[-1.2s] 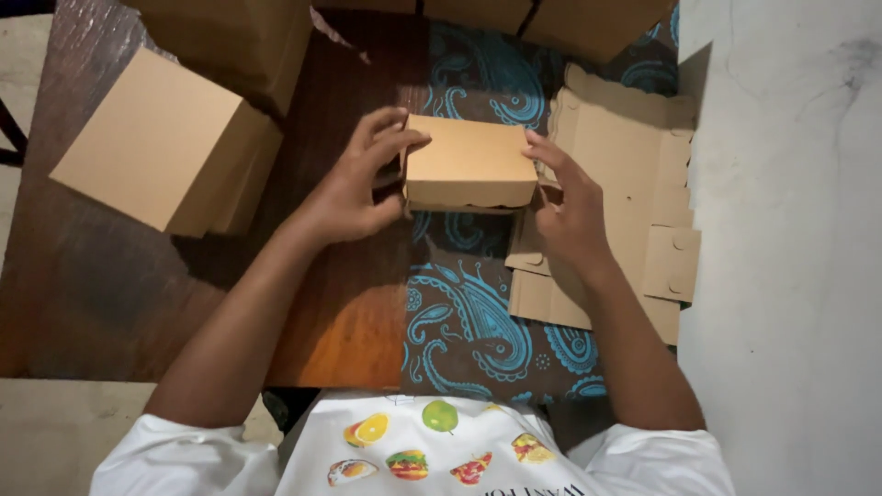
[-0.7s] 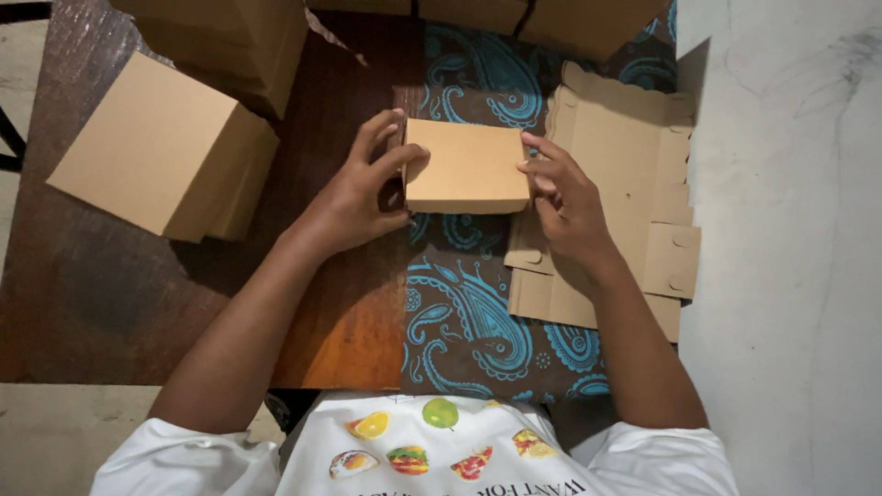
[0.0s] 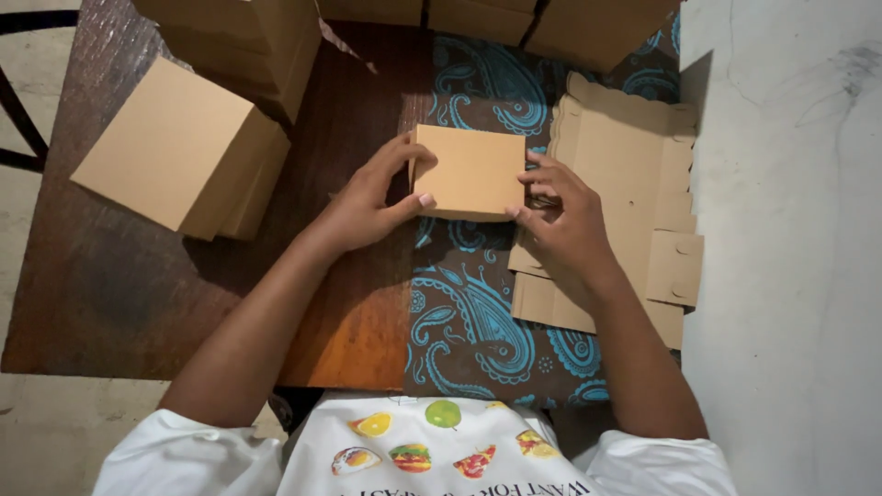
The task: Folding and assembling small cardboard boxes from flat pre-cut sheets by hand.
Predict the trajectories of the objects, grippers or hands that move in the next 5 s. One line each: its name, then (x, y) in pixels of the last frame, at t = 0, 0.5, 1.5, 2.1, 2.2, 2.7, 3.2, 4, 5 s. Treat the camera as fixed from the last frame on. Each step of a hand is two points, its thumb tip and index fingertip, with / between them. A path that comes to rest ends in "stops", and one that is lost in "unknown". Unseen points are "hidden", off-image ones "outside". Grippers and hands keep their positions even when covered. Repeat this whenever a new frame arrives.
small folded cardboard box: (469, 172) (472, 187) (109, 129) (126, 108) (126, 108) (124, 125) (125, 125) (138, 110) (175, 113)
left hand: (430, 199)/(432, 155) (422, 200)/(411, 153) (27, 184)/(16, 161) (254, 192)/(116, 154) (254, 166)/(126, 154) (193, 218)/(91, 197) (202, 234)/(60, 200) (214, 192)/(74, 185) (228, 189)/(150, 181)
right hand: (509, 212)/(520, 179) (526, 210)/(529, 174) (555, 208)/(529, 177) (532, 209)/(519, 175) (530, 209)/(519, 174) (539, 212)/(526, 170) stops

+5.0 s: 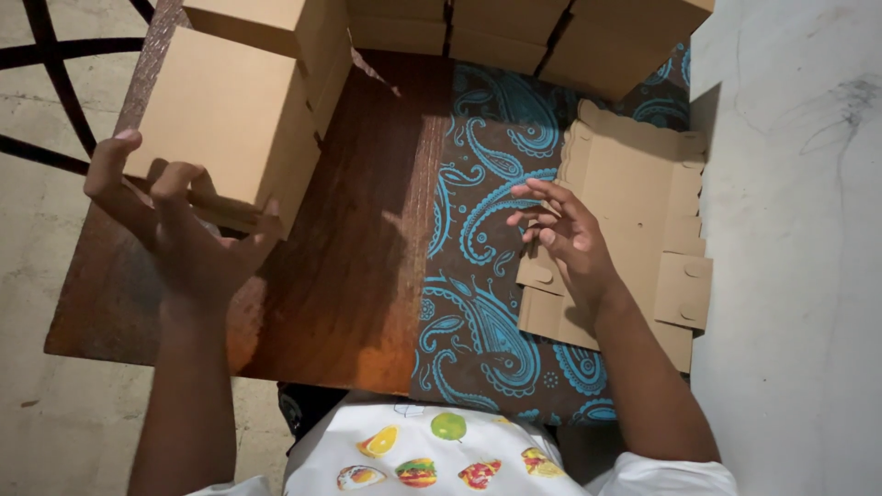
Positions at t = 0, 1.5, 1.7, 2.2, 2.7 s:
left hand: (260, 191)/(195, 179) (539, 258)/(549, 233) (538, 257)/(548, 234) (542, 269)/(561, 232) (543, 232)/(568, 193)
right hand: (541, 229)/(530, 184) (566, 215)/(560, 190) (578, 205)/(571, 189) (748, 471)/(762, 472) (593, 249)/(632, 193)

